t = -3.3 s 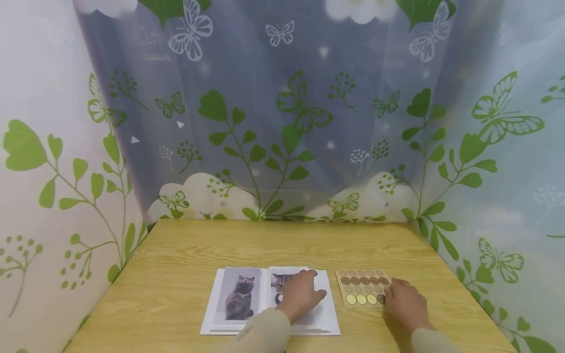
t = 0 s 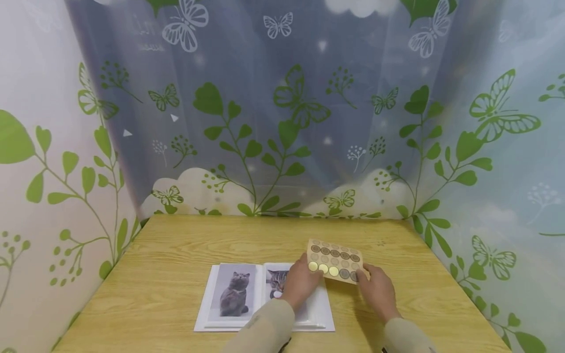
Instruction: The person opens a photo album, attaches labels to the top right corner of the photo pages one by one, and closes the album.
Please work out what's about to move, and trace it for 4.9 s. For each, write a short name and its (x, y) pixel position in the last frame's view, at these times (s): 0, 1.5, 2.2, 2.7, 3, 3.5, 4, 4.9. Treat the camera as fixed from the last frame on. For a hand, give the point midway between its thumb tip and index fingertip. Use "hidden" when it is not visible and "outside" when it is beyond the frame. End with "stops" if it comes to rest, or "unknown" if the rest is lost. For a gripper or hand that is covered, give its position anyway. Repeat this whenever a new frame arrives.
sheet of round labels: (335, 262) (332, 255) (324, 254) (321, 254) (319, 256) stops
round brown label: (344, 274) (342, 265) (333, 262) (331, 266) (330, 268) hidden hidden (338, 274)
round brown label: (354, 277) (351, 269) (342, 267) hidden hidden hidden hidden hidden
left hand: (311, 256) (319, 252) (326, 258) (324, 262) stops
right hand: (358, 263) (356, 258) (349, 257) (333, 262) (329, 266) (327, 268) (327, 269) (333, 267)

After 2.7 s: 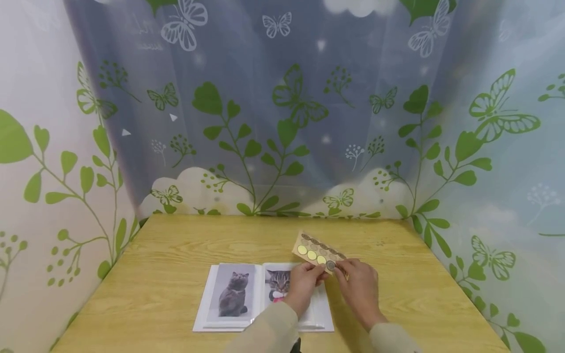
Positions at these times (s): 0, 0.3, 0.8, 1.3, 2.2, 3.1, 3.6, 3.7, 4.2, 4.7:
sheet of round labels: (320, 254) (318, 256) (318, 255) (318, 255) (319, 259) (332, 280) (346, 290) (348, 292) (355, 291) (355, 291)
round brown label: (330, 266) (329, 268) hidden hidden (337, 274) (351, 270) (351, 271) (350, 271) (344, 271) (330, 271)
round brown label: hidden hidden hidden hidden hidden (344, 299) (349, 307) (349, 312) stops
left hand: (324, 262) (324, 265) (325, 267) (325, 269) (322, 266) (327, 278) (329, 274) (329, 274) (322, 272) (301, 273)
right hand: (333, 262) (328, 266) (327, 268) (326, 269) (333, 267) (348, 263) (347, 264) (346, 264) (341, 265) (328, 265)

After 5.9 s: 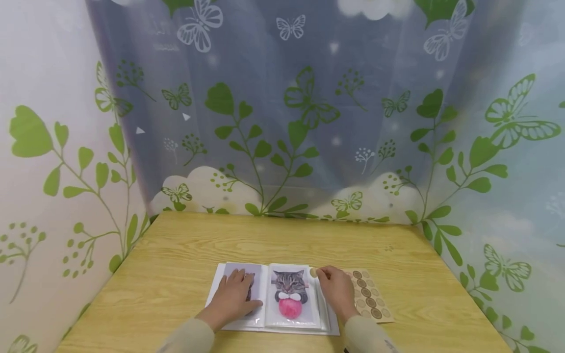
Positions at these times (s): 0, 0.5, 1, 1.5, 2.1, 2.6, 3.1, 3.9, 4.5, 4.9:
round brown label: (313, 272) (302, 270) (284, 265) (274, 264) (268, 262) (264, 262) (259, 269) (257, 270) hidden hidden
left hand: (259, 282) (246, 291) (243, 293) (243, 295) unknown
right hand: (316, 266) (304, 264) (286, 261) (274, 259) (268, 256) (265, 257) (260, 263) (257, 270) (253, 276) (255, 276)

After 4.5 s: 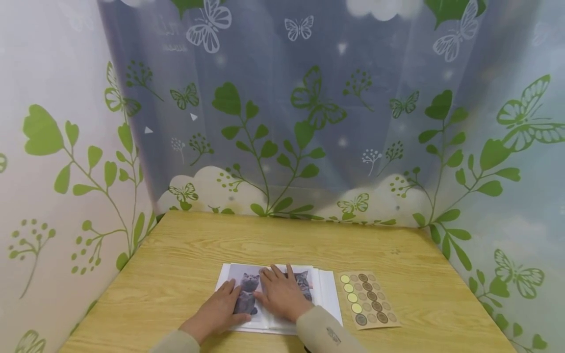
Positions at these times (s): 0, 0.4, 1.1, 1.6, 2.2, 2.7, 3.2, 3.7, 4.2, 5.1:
right hand: (258, 277) (260, 276) (258, 273) (253, 274) (257, 276) (258, 277) (259, 278) (259, 277) (263, 280) (280, 291)

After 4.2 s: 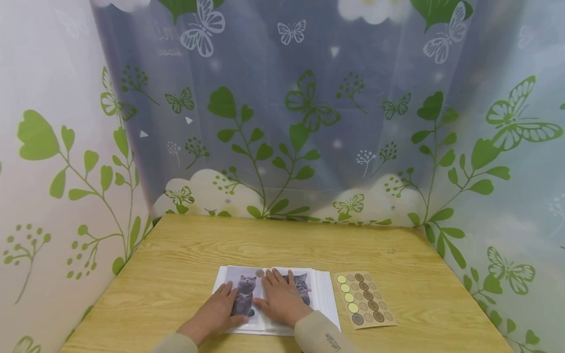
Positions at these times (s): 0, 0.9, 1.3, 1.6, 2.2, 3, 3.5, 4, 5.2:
right hand: (260, 282) (277, 292) (295, 295) (315, 291) (357, 286) (383, 296) (385, 301) (384, 301) (377, 298)

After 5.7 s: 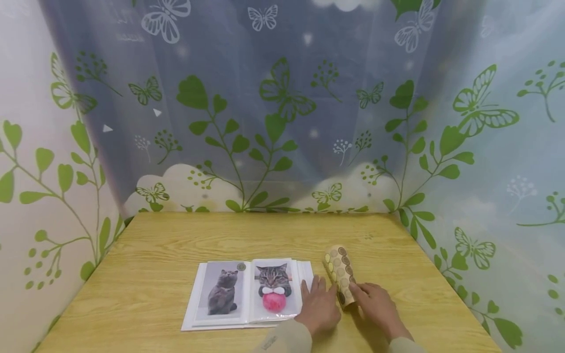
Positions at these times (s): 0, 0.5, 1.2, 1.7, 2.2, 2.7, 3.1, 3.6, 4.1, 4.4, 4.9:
sheet of round labels: (341, 275) (345, 265) (340, 264) (336, 266) (330, 271) (322, 261) (320, 256) (320, 252) (319, 253) stops
round brown label: (342, 297) (341, 288) (342, 288) (346, 291) (340, 284) (336, 277) (335, 276) (336, 278) (336, 279) (339, 280) (344, 279)
left hand: (333, 289) (336, 278) (331, 268) (339, 279) (333, 276) (330, 270) stops
right hand: (349, 279) (352, 271) (353, 268) (351, 267) (350, 266) (335, 273) (332, 273) (331, 273) (333, 273) (335, 273) (339, 272)

